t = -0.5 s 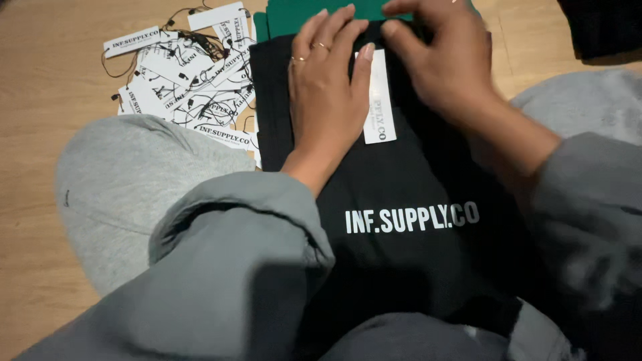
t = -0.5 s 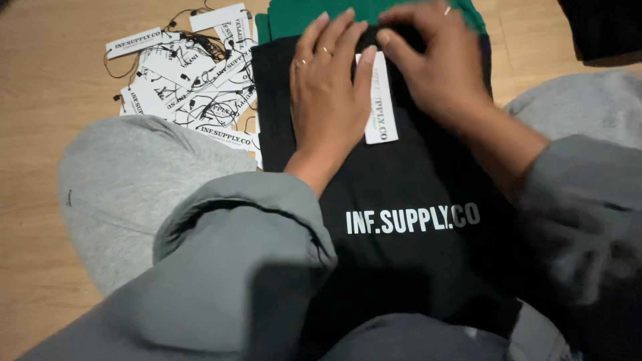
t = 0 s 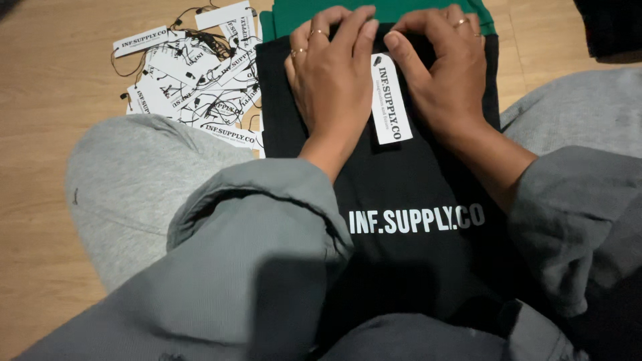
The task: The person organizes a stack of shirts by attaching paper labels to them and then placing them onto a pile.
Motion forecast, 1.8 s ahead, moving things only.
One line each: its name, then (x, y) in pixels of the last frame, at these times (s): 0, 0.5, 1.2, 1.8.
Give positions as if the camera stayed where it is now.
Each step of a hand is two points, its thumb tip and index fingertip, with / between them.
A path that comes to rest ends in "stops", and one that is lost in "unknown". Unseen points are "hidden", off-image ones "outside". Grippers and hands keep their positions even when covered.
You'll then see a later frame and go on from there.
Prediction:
left hand: (371, 28)/(372, 11) (379, 39)/(367, 36) (368, 42)/(367, 37) (369, 44)/(366, 40)

